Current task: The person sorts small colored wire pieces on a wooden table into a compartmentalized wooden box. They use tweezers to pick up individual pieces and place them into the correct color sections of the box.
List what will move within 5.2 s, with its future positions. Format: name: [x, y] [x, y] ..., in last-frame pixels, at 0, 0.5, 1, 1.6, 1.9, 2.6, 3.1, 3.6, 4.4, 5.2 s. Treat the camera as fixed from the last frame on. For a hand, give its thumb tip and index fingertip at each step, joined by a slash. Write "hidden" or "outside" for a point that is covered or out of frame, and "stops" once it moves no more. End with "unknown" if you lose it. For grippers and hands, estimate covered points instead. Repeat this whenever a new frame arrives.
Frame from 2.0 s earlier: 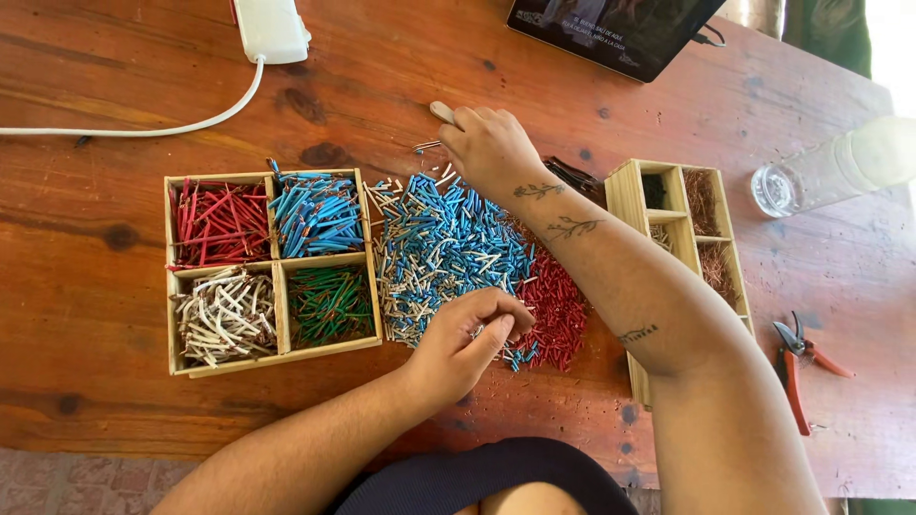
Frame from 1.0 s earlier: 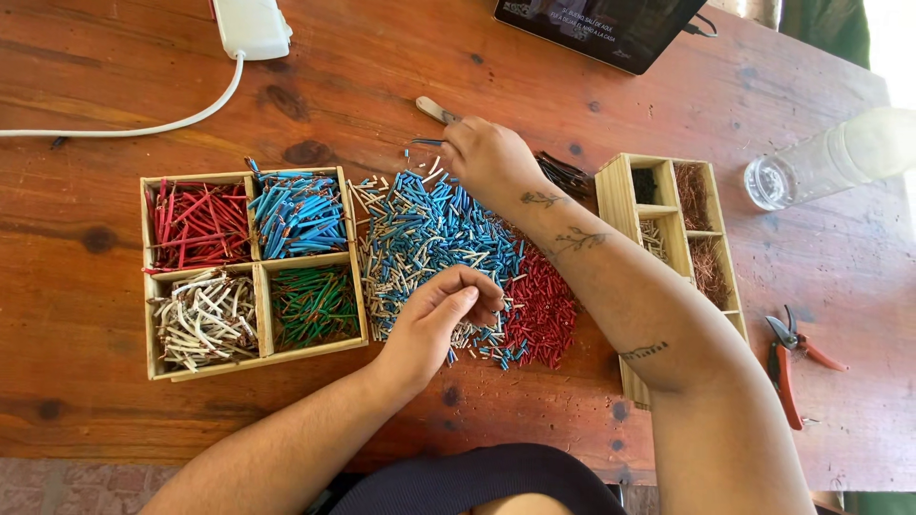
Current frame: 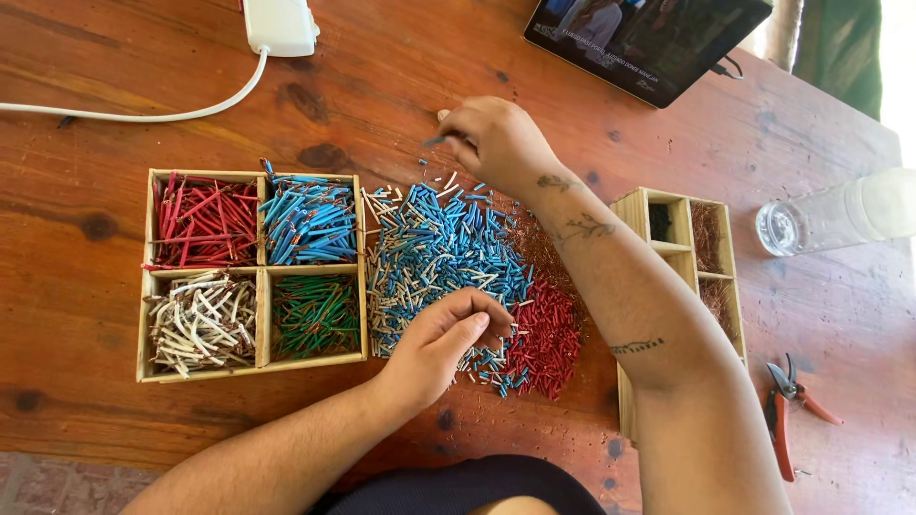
metal tweezers: [441, 139] [445, 162] [482, 249] [397, 176] [391, 173] [451, 190] [408, 171] [375, 172] [478, 192] [506, 178]
left hand: [482, 319]/[510, 326] [490, 316]/[514, 319] [412, 257]/[450, 234] [433, 281]/[466, 259] [436, 283]/[464, 269] [398, 263]/[435, 243] [456, 299]/[466, 261] [454, 305]/[480, 277] [440, 291]/[471, 270] [452, 300]/[477, 277]
right hand: [449, 139]/[442, 134] [453, 168]/[452, 161] [486, 247]/[474, 247] [396, 172]/[399, 173] [389, 173]/[394, 173] [454, 200]/[447, 197] [415, 174]/[410, 169] [381, 170]/[381, 170] [482, 194]/[472, 193] [518, 178]/[512, 171]

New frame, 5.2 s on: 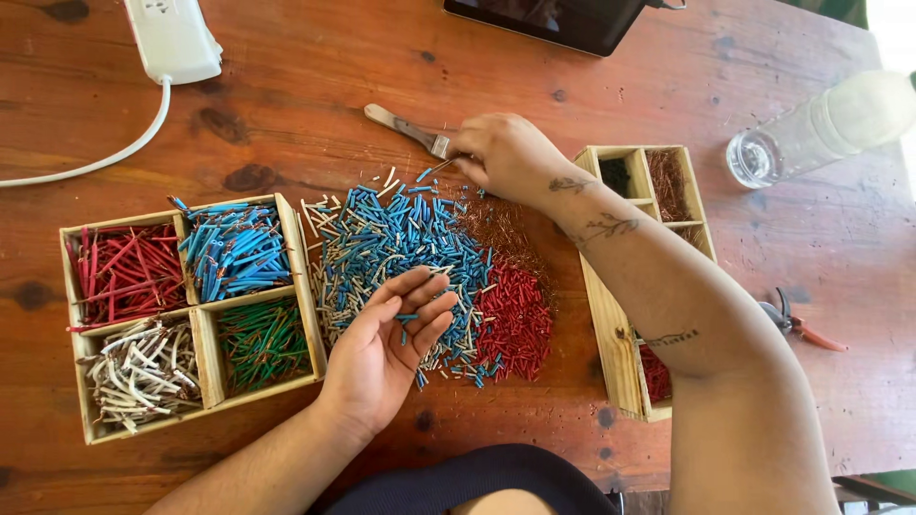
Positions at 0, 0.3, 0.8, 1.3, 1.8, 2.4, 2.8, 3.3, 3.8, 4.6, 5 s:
metal tweezers: [445, 163] [445, 162] [440, 165] [437, 227] [446, 179] [440, 192] [460, 172] [446, 177] [407, 276] [476, 182] [456, 246]
small bunch of blue wire pieces: [405, 323] [407, 323] [409, 328] [389, 307] [387, 320] [384, 308] [380, 309] [386, 315] [390, 307] [389, 316] [397, 318]
left hand: [401, 301]/[425, 273] [404, 303]/[427, 277] [404, 305]/[431, 283] [374, 284]/[399, 249] [389, 285]/[401, 258] [368, 280]/[395, 246] [359, 278]/[389, 243] [374, 286]/[398, 256] [376, 281]/[404, 254] [372, 284]/[405, 258] [380, 287]/[414, 259]
right hand: [457, 161]/[450, 155] [459, 160]/[452, 155] [455, 160]/[442, 154] [449, 225]/[437, 221] [459, 180]/[452, 174] [457, 196]/[451, 192] [470, 176]/[466, 164] [458, 178]/[460, 177] [429, 273]/[415, 270] [493, 177]/[485, 177] [467, 244]/[451, 242]

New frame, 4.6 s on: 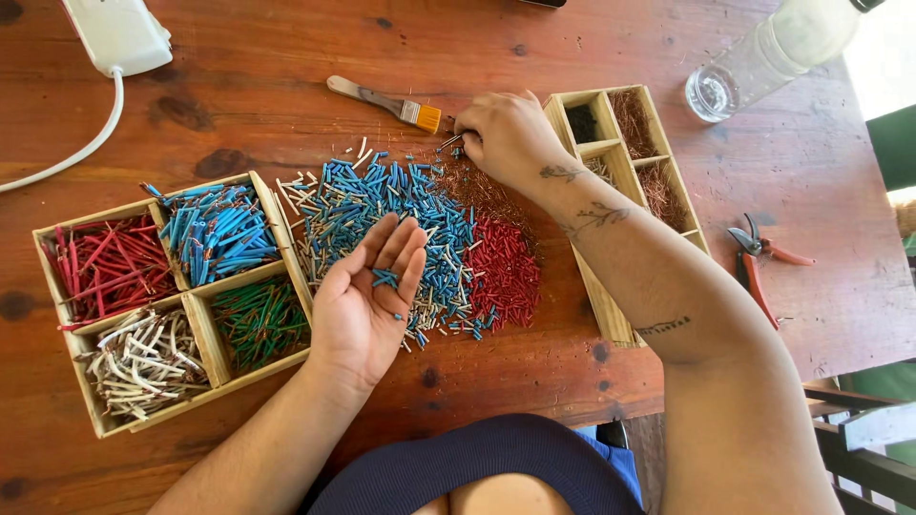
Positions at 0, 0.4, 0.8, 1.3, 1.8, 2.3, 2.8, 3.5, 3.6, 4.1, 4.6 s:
metal tweezers: [451, 142] [442, 196] [425, 283] [410, 286] [514, 138] [508, 147] [505, 145] [458, 191] [468, 150] [469, 142] [466, 137]
small bunch of blue wire pieces: [385, 279] [393, 280] [387, 277] [389, 280] [393, 289] [399, 288] [407, 291] stops
left hand: [364, 249]/[393, 220] [373, 252]/[402, 222] [369, 249]/[396, 218] [371, 250]/[396, 220] [390, 245]/[411, 227] [388, 256]/[416, 231] [397, 259]/[428, 236] stops
right hand: [467, 134]/[459, 136] [452, 192]/[436, 193] [436, 279]/[427, 283] [428, 275]/[410, 279] [534, 134]/[522, 127] [523, 147]/[519, 144] [521, 145]/[516, 142] [469, 187]/[462, 185] [486, 148]/[478, 141] [483, 134]/[478, 136] [483, 129]/[475, 128]

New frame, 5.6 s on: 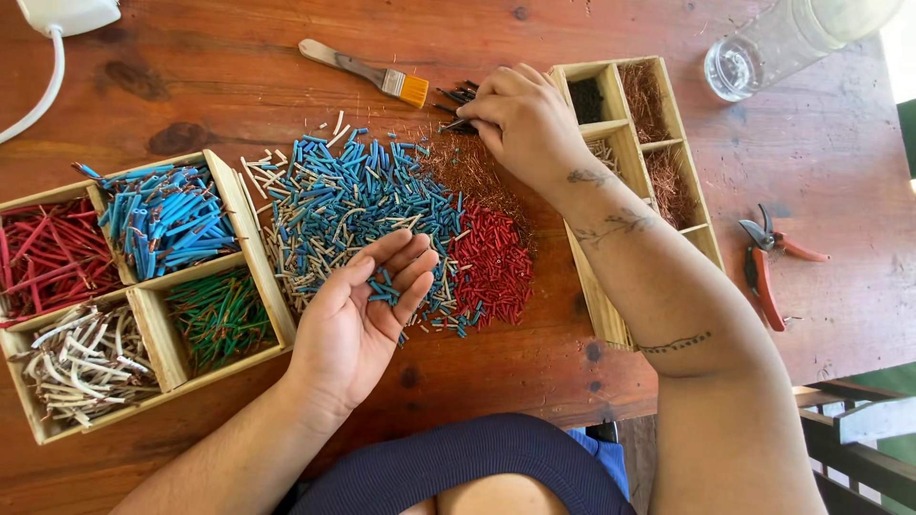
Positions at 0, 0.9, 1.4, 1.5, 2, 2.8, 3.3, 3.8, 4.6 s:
metal tweezers: [458, 123] [432, 172] [482, 104] [482, 113] [486, 112] [466, 120] [469, 113] [496, 107] [472, 135]
small bunch of blue wire pieces: [384, 290] [371, 281] [372, 282] [375, 284] [382, 289] [388, 294] [380, 289] [371, 280] [359, 271]
left hand: [373, 263]/[407, 235] [360, 256]/[390, 220] [364, 259]/[394, 224] [366, 260]/[397, 227] [376, 265]/[408, 236] [382, 269]/[416, 243] [372, 262]/[404, 232] [354, 255]/[391, 221] [347, 245]/[378, 211]
right hand: [473, 119]/[460, 110] [445, 156]/[434, 158] [504, 100]/[488, 95] [499, 107]/[485, 103] [495, 110]/[483, 106] [488, 113]/[472, 110] [493, 105]/[482, 98] [527, 82]/[508, 86] [491, 129]/[477, 123]

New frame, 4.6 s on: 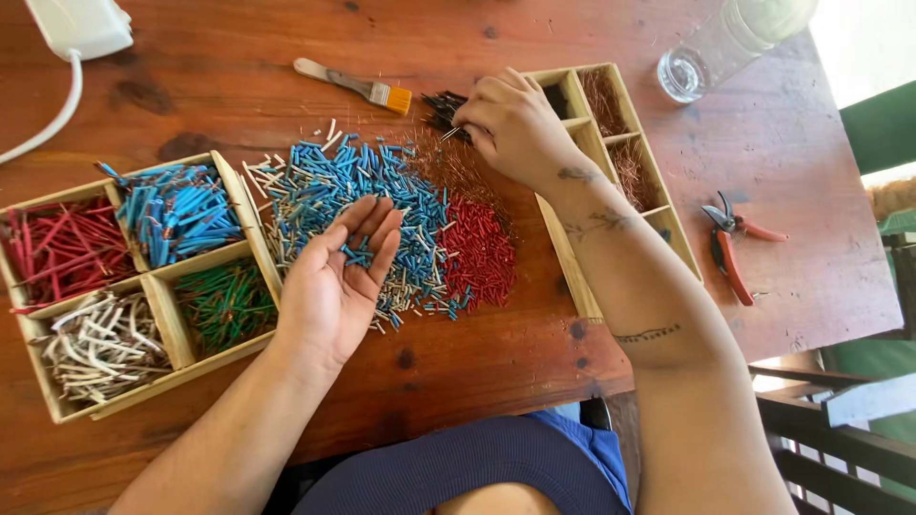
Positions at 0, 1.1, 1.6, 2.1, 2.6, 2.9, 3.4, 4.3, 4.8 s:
metal tweezers: [452, 132] [449, 138] [440, 132] [415, 224] [435, 163] [443, 152] [470, 123] [465, 142] [462, 145]
small bunch of blue wire pieces: [356, 253] [369, 262] [366, 260] [380, 265] [366, 262] [363, 262] stops
left hand: [345, 228]/[372, 199] [359, 237]/[387, 211] [357, 232]/[384, 209] [370, 237]/[400, 216] [357, 236]/[382, 210] [353, 237]/[377, 211] [354, 241]/[377, 215] [341, 240]/[363, 209] [350, 239]/[371, 211]
right hand: [468, 125]/[456, 121] [461, 134]/[457, 130] [462, 124]/[450, 120] [438, 206]/[421, 203] [456, 156]/[443, 154] [456, 149]/[443, 142] [474, 130]/[468, 123] [471, 146]/[472, 141] [468, 146]/[470, 141]

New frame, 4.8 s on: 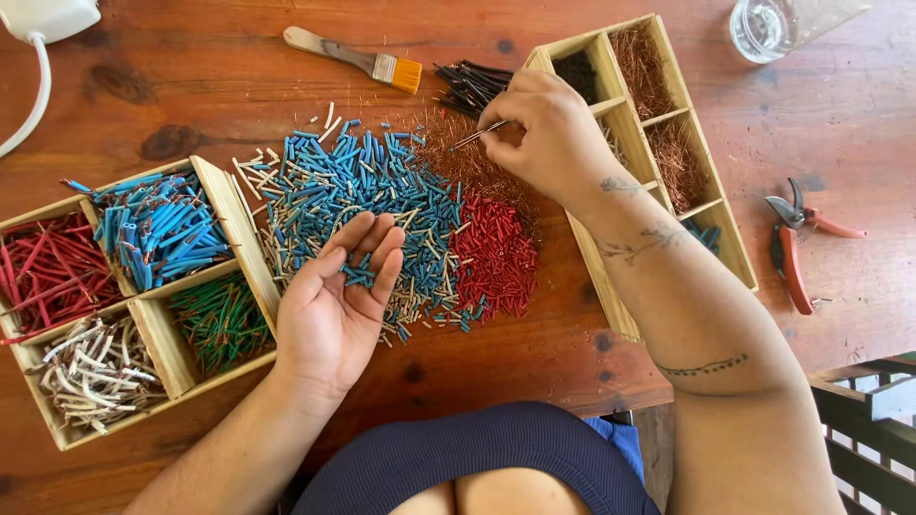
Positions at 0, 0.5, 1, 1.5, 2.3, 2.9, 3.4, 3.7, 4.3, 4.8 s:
metal tweezers: [477, 134] [479, 134] [425, 223] [417, 125] [377, 157] [359, 115] [359, 114] [360, 114] [377, 122] [388, 117]
small bunch of blue wire pieces: [358, 273] [367, 277] [379, 285] [372, 283] [359, 274] [363, 279] [363, 278] [361, 276] [350, 269] [358, 278]
left hand: [345, 255]/[369, 219] [353, 257]/[381, 224] [366, 263]/[397, 227] [362, 263]/[388, 227] [342, 253]/[368, 215] [352, 257]/[378, 221] [347, 258]/[376, 221] [347, 257]/[375, 220] [331, 250]/[359, 211] [343, 255]/[372, 218]
right hand: [483, 136]/[486, 131] [489, 135]/[490, 127] [429, 209]/[425, 201] [437, 122]/[431, 112] [391, 154]/[385, 147] [373, 110]/[371, 101] [378, 101]/[371, 98] [377, 104]/[377, 98] [397, 115]/[396, 110] [404, 103]/[403, 106]

